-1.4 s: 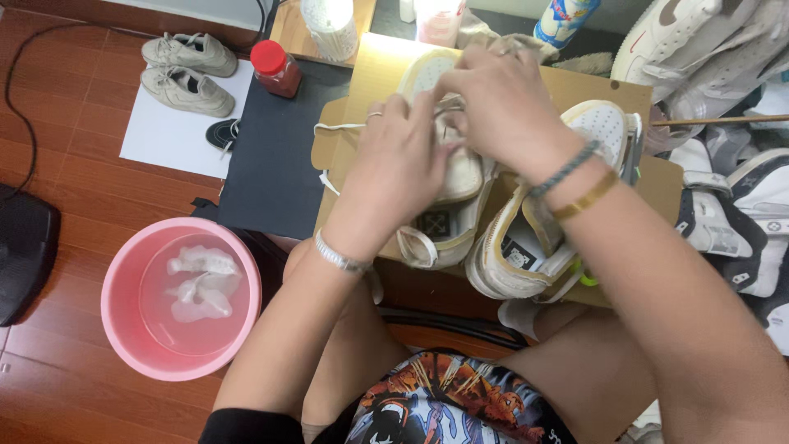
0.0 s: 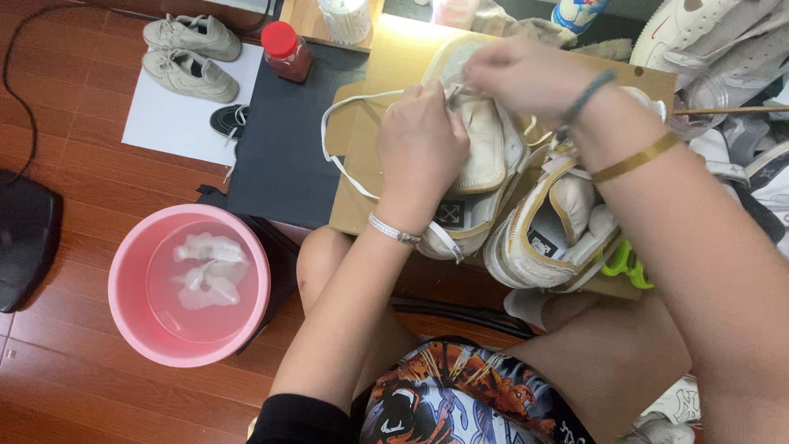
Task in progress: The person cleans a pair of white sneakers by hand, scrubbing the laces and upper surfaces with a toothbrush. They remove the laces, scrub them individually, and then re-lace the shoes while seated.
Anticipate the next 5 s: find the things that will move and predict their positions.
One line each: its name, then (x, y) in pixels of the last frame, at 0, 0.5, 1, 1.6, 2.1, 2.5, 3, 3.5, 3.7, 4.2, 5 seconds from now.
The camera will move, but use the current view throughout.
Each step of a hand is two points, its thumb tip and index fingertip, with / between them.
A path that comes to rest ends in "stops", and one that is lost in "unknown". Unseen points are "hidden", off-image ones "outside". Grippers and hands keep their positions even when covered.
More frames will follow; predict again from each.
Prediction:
white shoelace: (446, 91) (469, 93) (479, 72) (490, 84) (480, 81) (486, 75) (488, 79) (480, 92) (469, 89) (508, 79) (463, 97)
right hand: (471, 80)/(465, 89) (493, 99)/(512, 74) (490, 25)/(496, 65) (512, 27)/(498, 66) (483, 73)/(497, 77) (548, 21)/(535, 39) (512, 31)/(516, 36) (476, 103)/(487, 71) (473, 95)/(492, 77) (592, 5)/(592, 24) (483, 90)/(494, 89)

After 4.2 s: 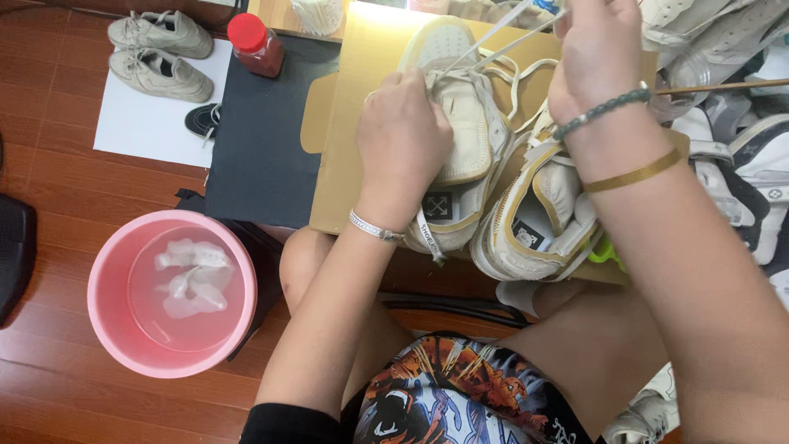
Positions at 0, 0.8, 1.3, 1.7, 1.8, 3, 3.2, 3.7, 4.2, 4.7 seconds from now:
white sneaker with tan trim: (461, 138) (458, 142) (452, 148) (451, 158) (451, 161) (459, 146) (458, 141) (454, 131) (425, 150) (432, 156)
white shoelace: (487, 57) (439, 79) (503, 79) (444, 106) (444, 102) (509, 130) (514, 128) (602, 75) (473, 34) (488, 62)
left hand: (428, 100)/(421, 94) (426, 101)/(420, 98) (424, 109)/(416, 100) (428, 118)/(424, 69) (427, 116)/(427, 73) (422, 116)/(417, 69) (422, 115)/(424, 75) (432, 108)/(428, 52) (411, 118)/(418, 95) (452, 106)/(435, 107)
right hand: outside (459, 70)/(471, 69) (562, 15)/outside (451, 110)/(446, 92) (454, 96)/(455, 87) (552, 160)/(546, 146) (566, 153)/(571, 141) (664, 6)/outside (492, 34)/outside (481, 118)/(478, 45)

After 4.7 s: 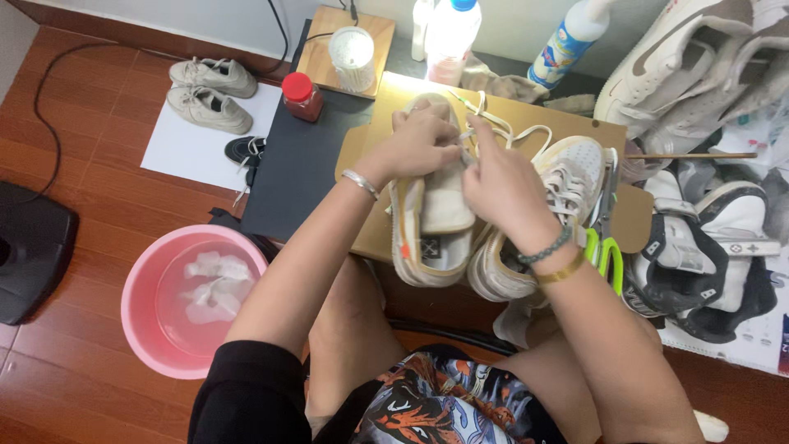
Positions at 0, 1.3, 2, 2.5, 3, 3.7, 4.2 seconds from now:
white shoelace: (483, 123) (446, 134) (466, 133) (459, 133) (433, 135) (458, 129) (448, 131)
left hand: (454, 155)/(441, 155) (395, 144)/(389, 162) (450, 153)/(433, 161) (451, 155)/(434, 138) (390, 91)/(386, 106) (439, 142)/(446, 122) (451, 156)/(450, 137)
right hand: (476, 165)/(475, 111) (475, 166)/(476, 118) (476, 163)/(474, 118) (475, 159)/(473, 119) (476, 159)/(472, 122) (473, 158)/(468, 124) (474, 165)/(467, 132)

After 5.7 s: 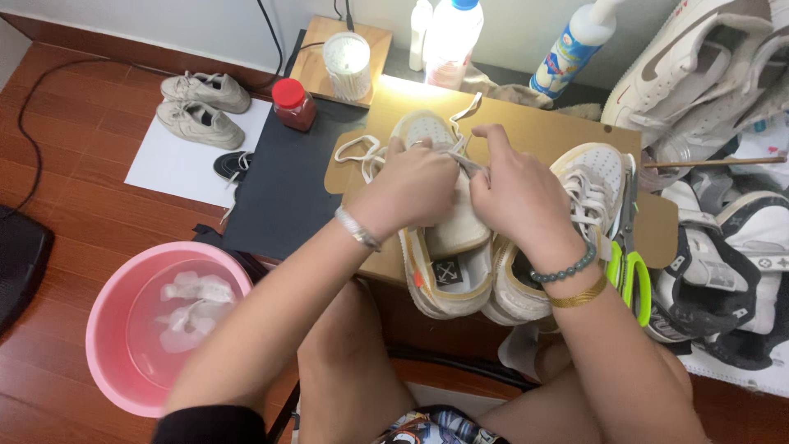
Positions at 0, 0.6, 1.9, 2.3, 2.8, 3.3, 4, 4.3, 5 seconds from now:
white sneaker with tan trim: (444, 220) (451, 202) (454, 208) (450, 209) (460, 209) (457, 190) (451, 205) (437, 205) (451, 202)
white shoelace: (382, 155) (440, 150) (377, 155) (375, 165) (471, 231) (505, 365) (485, 168) (474, 190) (574, 215)
left hand: (439, 195)/(441, 193) (434, 164)/(430, 172) (449, 168)/(457, 122) (456, 152)/(467, 125) (461, 164)/(468, 127) (449, 149)/(464, 120) (450, 153)/(462, 123) (457, 156)/(461, 124) (444, 151)/(464, 117)
right hand: (486, 174)/(483, 133) (489, 165)/(478, 141) (456, 154)/(450, 148) (457, 169)/(456, 164) (519, 210)/(562, 256) outside (480, 184)/(507, 117) (467, 182)/(451, 207) (546, 262)/(627, 238)

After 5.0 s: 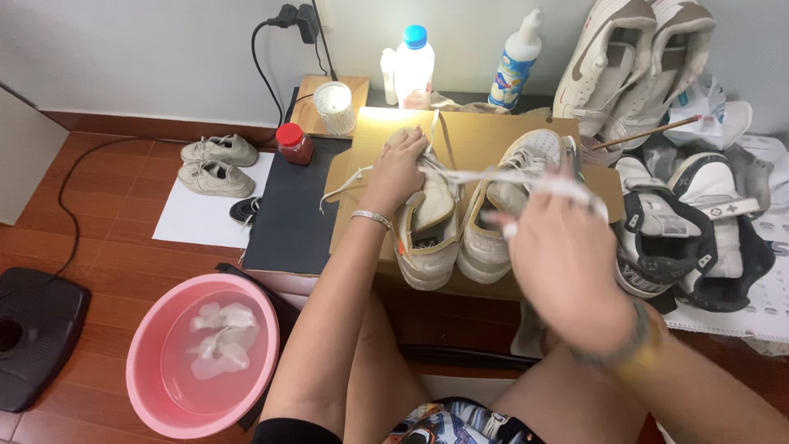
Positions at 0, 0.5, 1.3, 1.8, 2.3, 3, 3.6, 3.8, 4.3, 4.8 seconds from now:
white sneaker with tan trim: (427, 210) (422, 215) (431, 214) (417, 217) (424, 210) (428, 209) (423, 209) (420, 211) (424, 206) (414, 194)
white shoelace: (505, 179) (436, 157) (568, 187) (442, 155) (471, 183) (481, 287) (554, 208) (558, 190) (484, 292) (494, 257)
left hand: (414, 167)/(426, 139) (424, 164)/(426, 139) (418, 168)/(426, 136) (428, 168)/(428, 141) (424, 163)/(435, 139) (423, 166)/(434, 140) (418, 170)/(408, 162) (419, 178)/(412, 149) (403, 170)/(404, 174) (462, 183)/(480, 162)
right hand: (494, 221)/(548, 189) (457, 130)/(445, 162) (521, 257)/(588, 209) (475, 144)/(446, 152) (510, 198)/(491, 203) (507, 309)/(495, 297) (604, 211)/(579, 224) (583, 198)/(566, 218) (512, 313)/(502, 297) (507, 268)/(480, 269)

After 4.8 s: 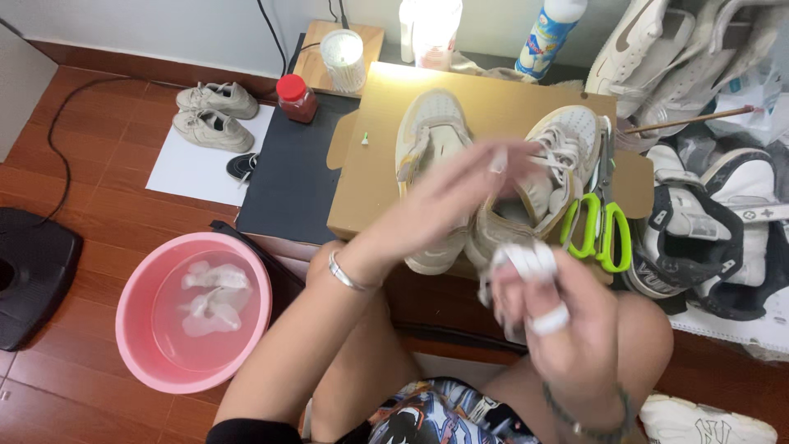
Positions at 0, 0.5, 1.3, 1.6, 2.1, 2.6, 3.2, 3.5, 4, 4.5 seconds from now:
white sneaker with tan trim: (434, 170) (434, 170) (434, 170) (434, 170) (434, 170) (434, 170) (458, 138) (451, 140) (444, 143) (439, 140)
white shoelace: (523, 264) (482, 133) (386, 46) (397, 95) stops
white sneaker with tan trim: (542, 185) (542, 185) (542, 185) (542, 185) (541, 167) (529, 153) (527, 163) stops
green-handled scissors: (600, 200) (600, 200) (600, 200) (600, 200) (600, 200) (600, 200) (606, 186) (598, 189) (678, 185) (627, 270)
left hand: (495, 171)/(517, 145) (444, 119)/(455, 139) (377, 62)/(388, 35) (405, 110)/(399, 94) (521, 141)/(523, 102) (507, 156)/(501, 128) (454, 231)/(447, 210) (440, 229)/(433, 209) (433, 231)/(427, 208) (432, 229)/(425, 208)
right hand: (535, 275)/(502, 270) (514, 156)/(496, 129) (547, 127)/(518, 126) (587, 155)/(573, 141) (551, 169)/(555, 150) (535, 150)/(536, 135) (575, 221)/(610, 189) (580, 226)/(624, 180) (652, 220)/(699, 184) (623, 271)/(649, 254)

